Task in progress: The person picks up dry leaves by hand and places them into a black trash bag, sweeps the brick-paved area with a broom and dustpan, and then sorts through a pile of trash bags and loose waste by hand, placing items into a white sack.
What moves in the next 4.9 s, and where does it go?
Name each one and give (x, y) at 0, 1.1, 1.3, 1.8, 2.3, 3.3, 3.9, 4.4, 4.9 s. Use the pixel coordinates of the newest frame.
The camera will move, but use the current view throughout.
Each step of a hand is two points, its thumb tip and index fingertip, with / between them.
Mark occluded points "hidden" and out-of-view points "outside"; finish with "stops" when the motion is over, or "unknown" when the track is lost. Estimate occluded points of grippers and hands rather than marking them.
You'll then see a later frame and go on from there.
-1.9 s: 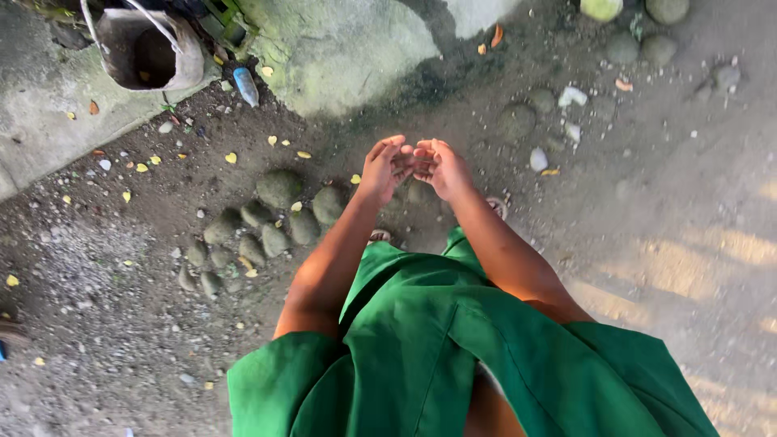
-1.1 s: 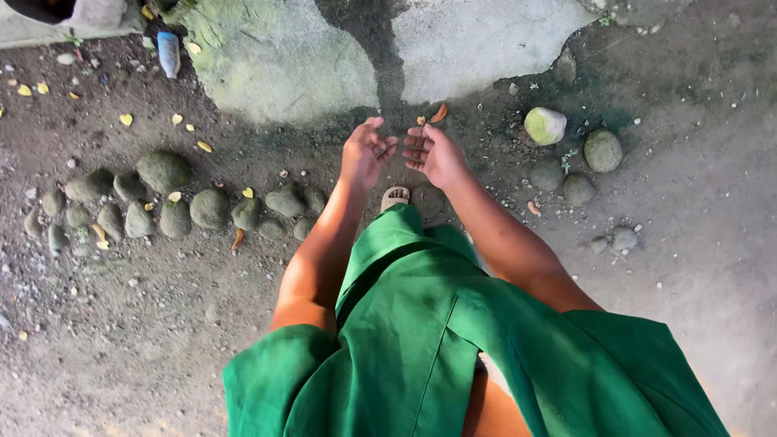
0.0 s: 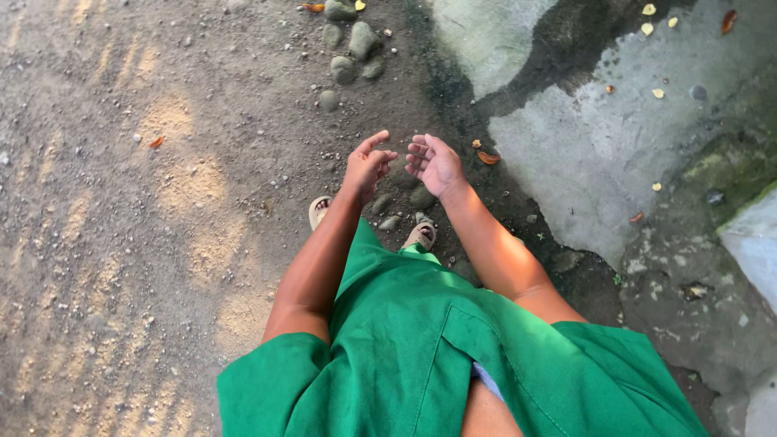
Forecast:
left hand: (388, 153)/(386, 134) (137, 46)/(139, 43) outside outside outside outside outside outside outside
right hand: (430, 137)/(418, 139) (182, 18)/(181, 23) outside outside outside outside outside outside outside

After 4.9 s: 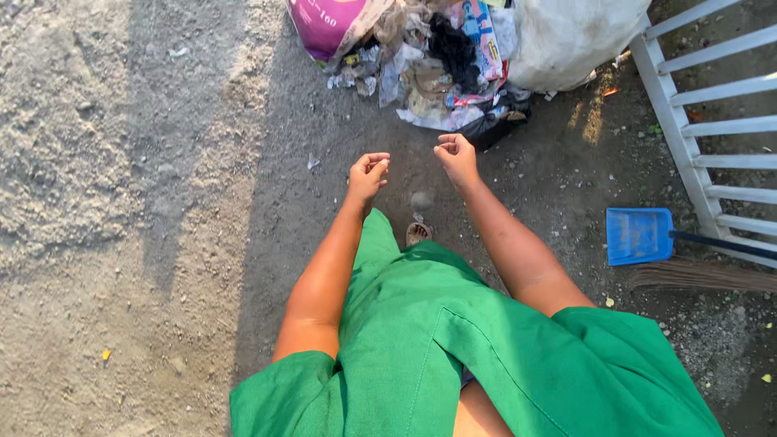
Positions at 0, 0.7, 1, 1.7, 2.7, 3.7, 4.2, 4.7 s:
white and purple rice sack: (334, 24) (334, 24) (360, 13) (367, 26) outside (295, 75) (296, 59) (311, 54)
left hand: (386, 160)/(388, 156) outside outside outside outside (276, 17)/(286, 8) outside (305, 1)/outside
right hand: (436, 149)/(441, 139) (408, 43)/(416, 36) (414, 16)/(421, 10) outside (334, 38)/(344, 34) (330, 69)/(337, 65) (364, 89)/(367, 76) (346, 72)/(349, 62)

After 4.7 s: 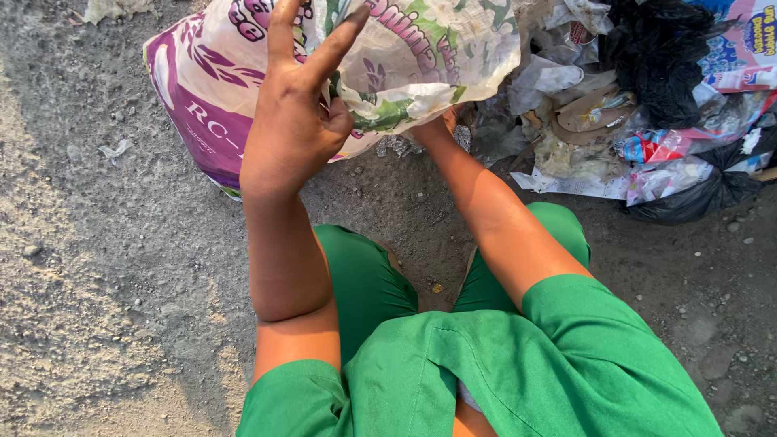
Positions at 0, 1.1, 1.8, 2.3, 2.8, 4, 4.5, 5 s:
white and purple rice sack: (328, 79) (311, 105) (316, 102) (314, 105) (332, 102) (333, 103) (338, 96) (331, 93)
clear plastic cup: hidden hidden hidden hidden hidden hidden (542, 18) (450, 54)
left hand: (325, 102)/(358, 11) (377, 107)/outside (382, 105)/outside (385, 104)/outside (407, 115)/(422, 27) (387, 111)/(396, 22) (393, 112)/(402, 26) (405, 106)/(412, 10)
right hand: (403, 116)/(406, 96) (510, 70)/(552, 6) outside (524, 28)/(520, 17) (540, 41)/outside (531, 33)/outside (524, 17)/(533, 15) (506, 42)/(511, 31)

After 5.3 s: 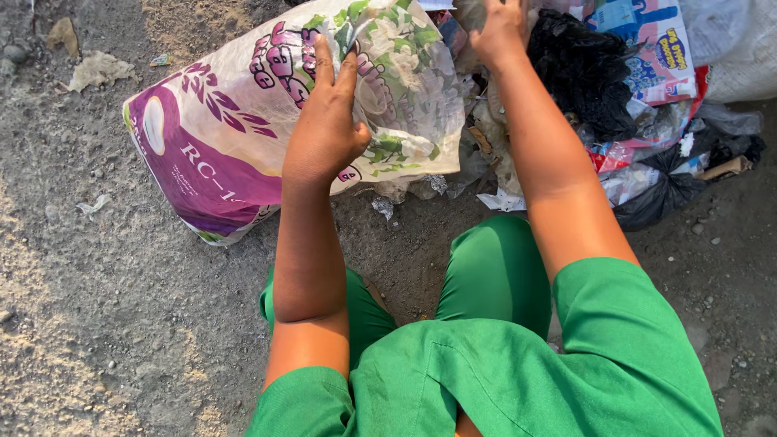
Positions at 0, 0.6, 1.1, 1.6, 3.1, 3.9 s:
white and purple rice sack: (285, 119) (287, 111) (282, 113) (287, 120) (375, 116) (403, 119)
bunch of dark printed wrappers and plastic: hidden hidden hidden hidden (610, 117) (603, 172)
left hand: (355, 124)/(350, 47) (359, 122)/(359, 48) (359, 124)/(358, 54) (359, 129)/(360, 60) (518, 116)/(539, 43) (505, 114)/(515, 71)
right hand: (470, 29)/outside (452, 43)/(473, 4) (464, 43)/(474, 7) (466, 41)/(472, 25) (590, 128)/(608, 115) (581, 162)/(597, 152)

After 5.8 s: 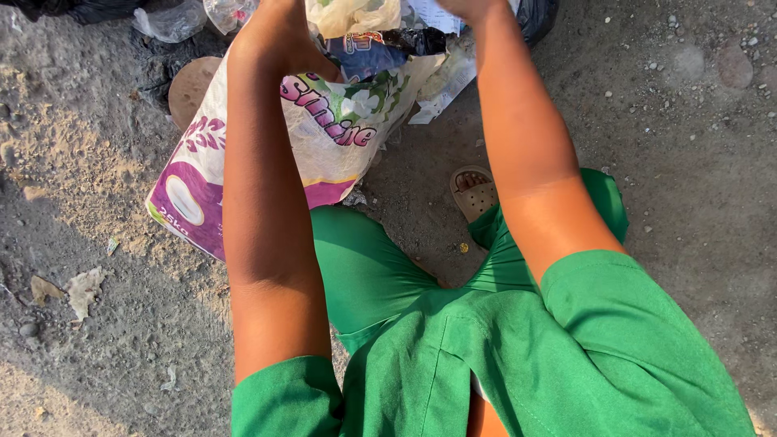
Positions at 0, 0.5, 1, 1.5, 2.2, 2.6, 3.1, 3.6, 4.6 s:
white and purple rice sack: (297, 140) (291, 144) (296, 166) (488, 150) (650, 142) (749, 24) outside outside hidden
black trash bag stuffed with paper: (534, 17) (534, 17) (534, 17) (534, 17) (534, 17) (534, 17) (534, 17) (534, 17) outside
bunch of dark printed wrappers and plastic: (370, 46) (357, 51) (273, 171) (610, 263) outside outside outside outside hidden
left hand: (336, 78)/outside (317, 86)/outside (192, 255)/(41, 98) (474, 343)/(389, 151) outside/(753, 89) outside unknown
right hand: (395, 11)/(400, 5) (425, 39)/(428, 49) (437, 109)/(439, 117) outside outside outside outside outside outside

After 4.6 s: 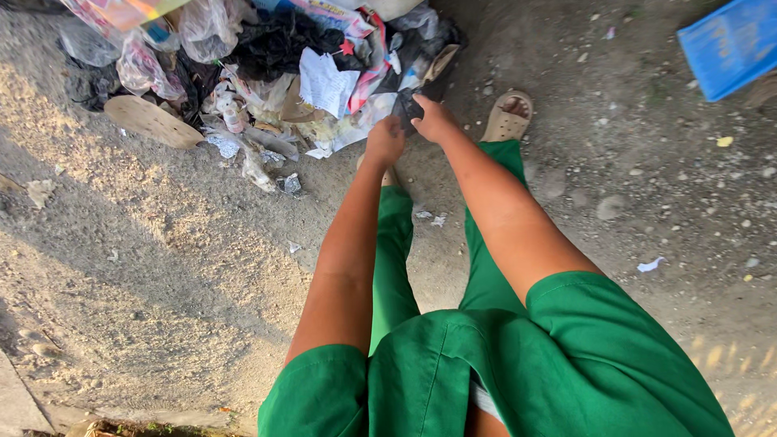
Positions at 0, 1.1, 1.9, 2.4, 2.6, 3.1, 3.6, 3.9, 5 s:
white and purple rice sack: hidden outside outside outside outside outside (590, 35) (566, 40) (573, 96)
black trash bag stuffed with paper: (415, 83) (575, 109) outside hidden hidden hidden outside outside outside
left hand: (401, 131)/(397, 119) (424, 162)/(420, 147) outside outside outside outside/(735, 33) (649, 100)/(660, 93) (595, 101)/(610, 33) (629, 129)/(627, 62)
right hand: (408, 120)/(411, 92) (597, 158)/(603, 163) unknown

